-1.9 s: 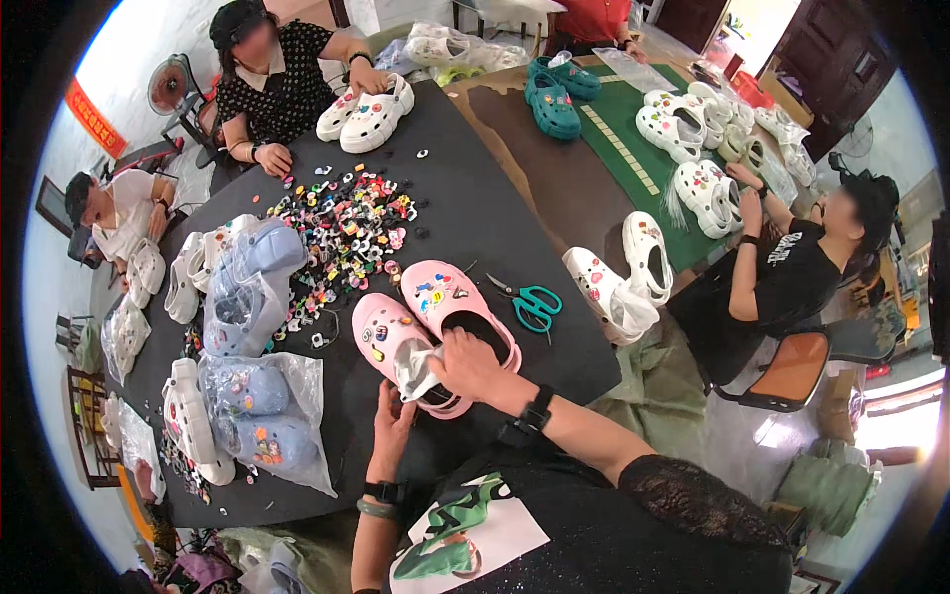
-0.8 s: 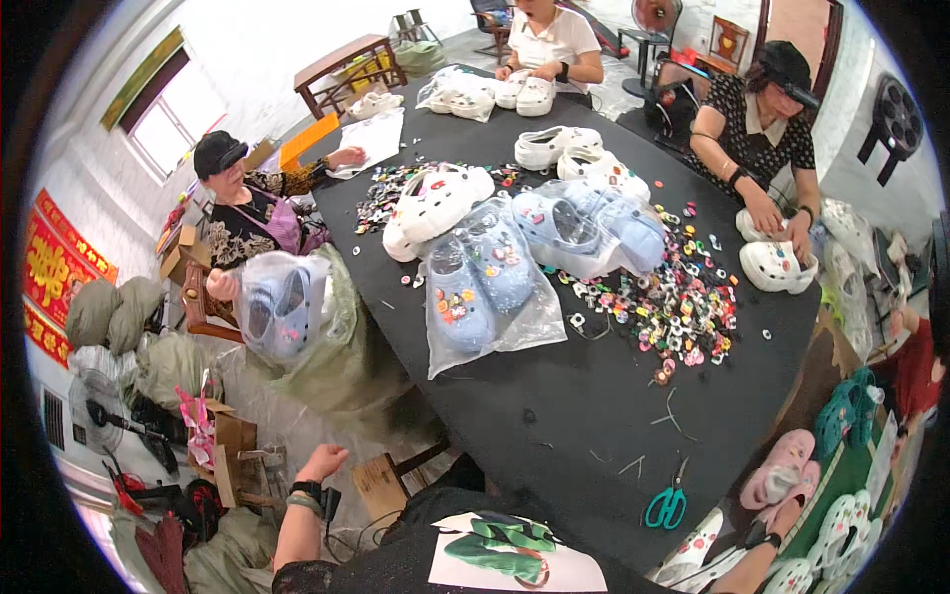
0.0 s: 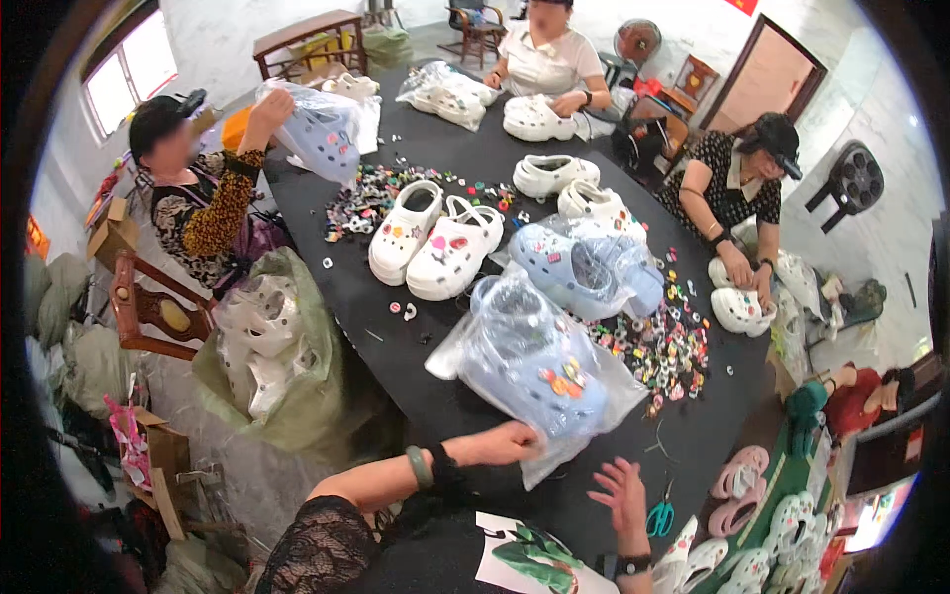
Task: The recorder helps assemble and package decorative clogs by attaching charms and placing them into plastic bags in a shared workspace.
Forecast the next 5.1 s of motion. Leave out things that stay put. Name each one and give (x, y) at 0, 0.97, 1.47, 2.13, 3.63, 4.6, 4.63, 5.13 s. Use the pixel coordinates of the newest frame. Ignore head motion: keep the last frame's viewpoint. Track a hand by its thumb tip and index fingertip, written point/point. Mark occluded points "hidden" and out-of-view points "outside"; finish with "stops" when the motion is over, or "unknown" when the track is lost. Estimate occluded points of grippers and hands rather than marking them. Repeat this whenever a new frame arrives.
light blue clog with green charm: (552, 339) (563, 374) (552, 382) (566, 395) (543, 400) (546, 439) (545, 438) (479, 368)
light blue clog with orange charms: (534, 374) (543, 434) (537, 439) (554, 463) (553, 429) (538, 498) (536, 498) (487, 400)
clear plastic bag: (534, 365) (551, 407) (546, 406) (575, 437) (571, 424) (563, 458) (562, 458) (654, 466)
left hand: (536, 455)/(534, 453) (490, 391)/(507, 358) (498, 413)/(518, 390) (513, 431)/(518, 424) (511, 414)/(508, 402) (511, 463)/(518, 457) (512, 463)/(519, 457) (457, 387)/(461, 370)
right hand: (629, 468)/(616, 463) (607, 462)/(596, 454) (608, 453)/(605, 450) (645, 440)/(650, 433) (563, 494)/(581, 478) (642, 429)/(635, 434) (645, 432)/(638, 436) (730, 490)/(729, 480)

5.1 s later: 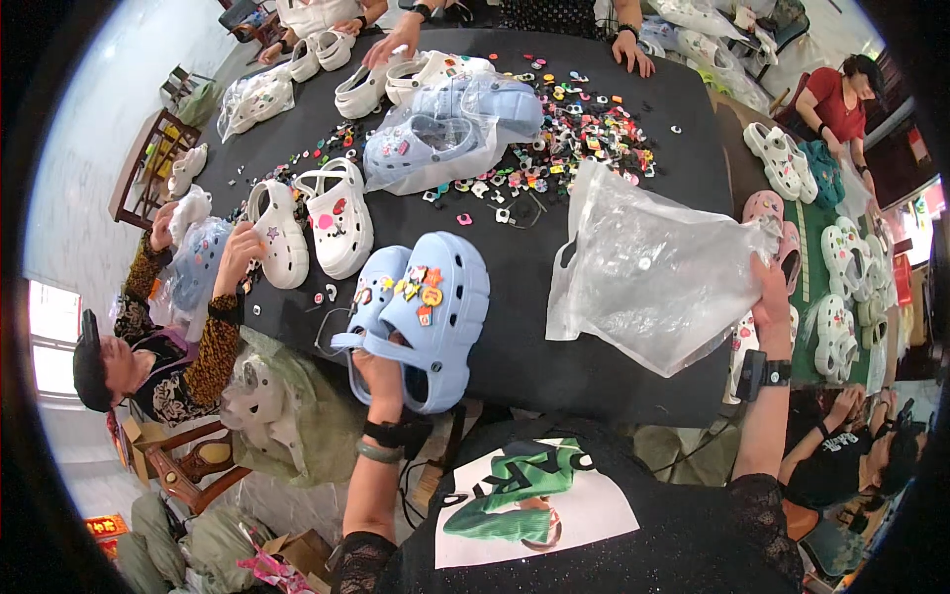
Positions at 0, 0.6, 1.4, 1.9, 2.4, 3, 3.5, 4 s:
light blue clog with green charm: (377, 304) (431, 302) (431, 302) (431, 302) (423, 299) (423, 295) (425, 295) (431, 296)
light blue clog with orange charms: (438, 318) (517, 279) stops
clear plastic bag: (653, 272) (601, 387) (531, 394) (464, 361) (474, 356) (460, 337) (449, 321) (450, 339)
left hand: (397, 328)/(388, 311) (540, 423)/(556, 330) (503, 412)/(513, 376) (457, 412)/(441, 369) (458, 351)/(448, 328) (458, 369)/(446, 338) (448, 350)/(447, 325) (450, 280)/(456, 267)
right hand: (754, 255)/(747, 243) (671, 469)/(646, 456) (538, 465)/(515, 439) (480, 396)/(457, 375) (509, 368)/(493, 334) (458, 354)/(459, 345) (581, 346)/(584, 336) (686, 316)/(699, 295)

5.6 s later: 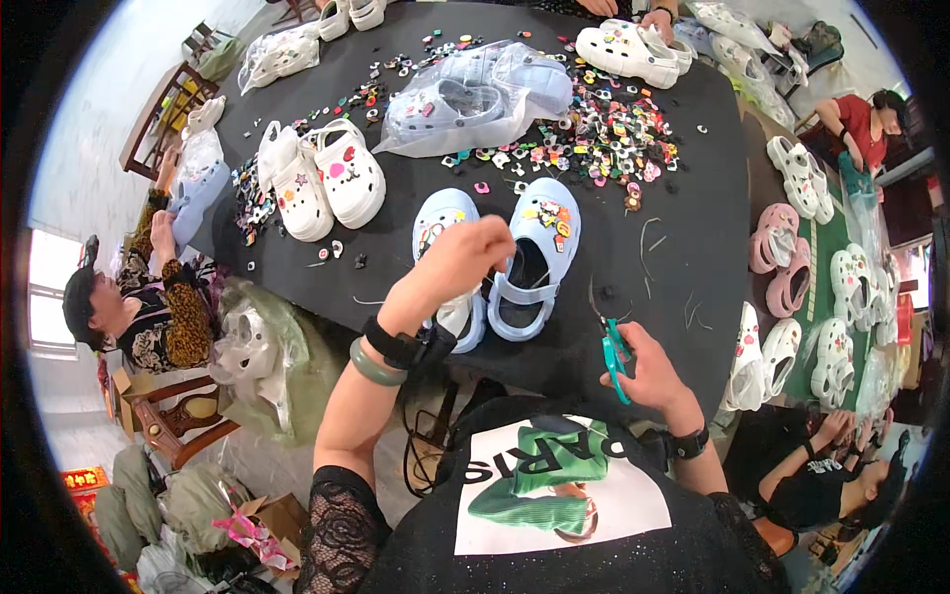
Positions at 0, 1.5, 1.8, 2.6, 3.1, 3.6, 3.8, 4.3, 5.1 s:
teal-handled scissors: (612, 343) (557, 292) (625, 298) (653, 322) (677, 315) (677, 317) (673, 319) (669, 325) (476, 335)
thin plastic strip: (367, 301) (367, 301) (367, 301) (367, 301) (367, 301) (367, 301) (294, 287) (320, 304) (319, 351)
left hand: (509, 250)/(507, 251) (466, 239)/(471, 248) (449, 232)/(454, 236) (398, 410)/(402, 408) (499, 366)/(506, 364) (417, 336)/(428, 339) (380, 276)/(394, 272) (393, 312)/(409, 316) (391, 341)/(408, 347)
right hand: (598, 382)/(612, 334) (580, 267)/(545, 314) (625, 291)/(613, 311) (648, 333)/(671, 318) (671, 330)/(682, 314) (676, 331)/(684, 313) (673, 333)/(682, 317) (648, 338)/(659, 322) (456, 340)/(476, 355)

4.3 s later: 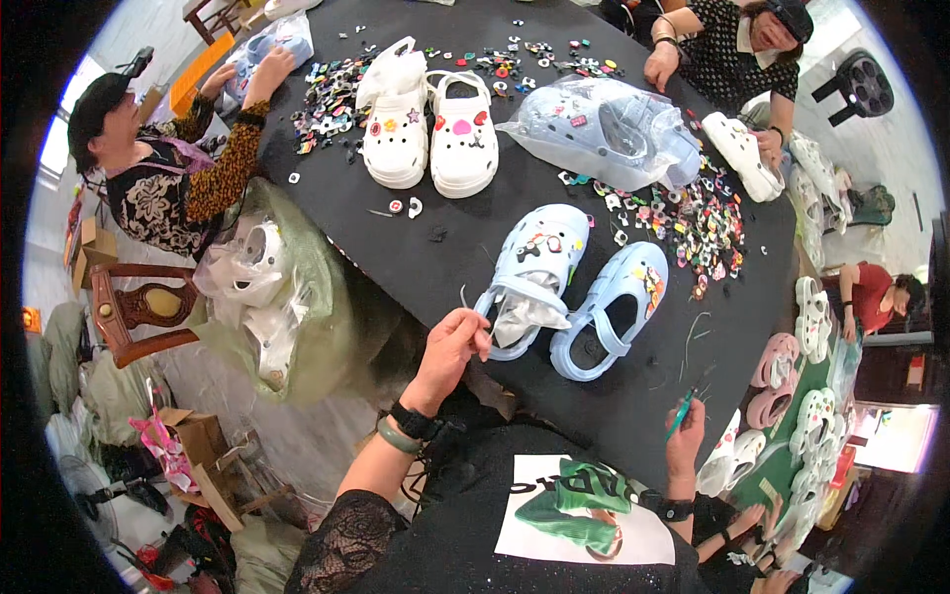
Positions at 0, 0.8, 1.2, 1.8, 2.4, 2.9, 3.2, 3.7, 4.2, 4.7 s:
light blue clog with green charm: (531, 278) (531, 278) (531, 278) (531, 278) (531, 278) (531, 278) (532, 284) (545, 263) stops
teal-handled scissors: (686, 407) (543, 360) (564, 375) (533, 363) (647, 436) (701, 405) (695, 409) stops
thin plastic strip: (465, 300) (481, 348) (437, 335) hidden hidden hidden hidden hidden hidden hidden
small black charm: hidden hidden hidden hidden hidden (653, 361) (653, 361) (653, 361) (648, 359) (649, 300)
left hand: (470, 310)/(483, 320) (470, 345)/(481, 357) (433, 344)/(451, 353) (476, 380)/(487, 381) (492, 419)/(495, 399) (475, 344)/(469, 303) (507, 324)/(496, 268) (517, 301)/(510, 252) (597, 336)/(601, 328) (614, 321)/(620, 312)
right hand: (669, 412)/(681, 402) (531, 366)/(532, 382) (558, 395)/(553, 394) (520, 380)/(532, 389) (647, 447)/(656, 441) (681, 410)/(690, 400) (561, 375)/(596, 337) (548, 314)/(586, 291) (633, 366)/(649, 354) (632, 315)/(642, 299)

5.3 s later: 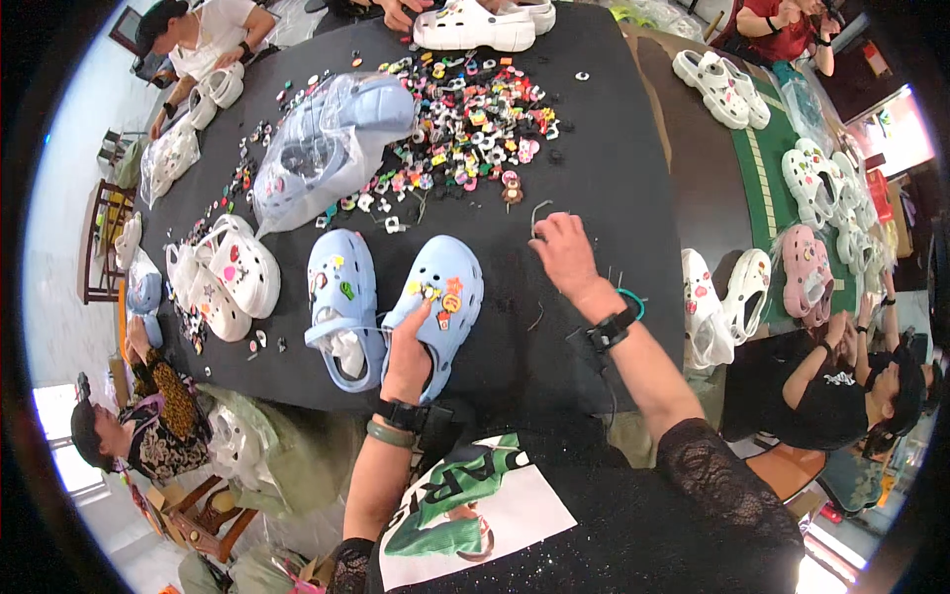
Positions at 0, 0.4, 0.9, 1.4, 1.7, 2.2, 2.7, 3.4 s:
light blue clog with green charm: (344, 307) (344, 307) (344, 307) (344, 307) (344, 307) (344, 307) (346, 309) (384, 310)
clear plastic bag: (346, 346) (346, 346) (346, 346) (346, 346) (346, 346) (346, 346) (346, 346) (382, 362)
left hand: (425, 303)/(441, 284) (431, 314)/(443, 288) (438, 319)/(450, 294) (447, 319)/(453, 292) (449, 319)/(452, 291) (449, 316)/(453, 289) (350, 372)/(325, 338) (367, 356)/(351, 319)
right hand: (531, 250)/(534, 240) (538, 308)/(534, 294) (486, 274)/(491, 258) (456, 279)/(447, 270) (460, 281)/(448, 270) (456, 296)/(446, 280) (434, 389)/(428, 367) (405, 352)/(418, 336)

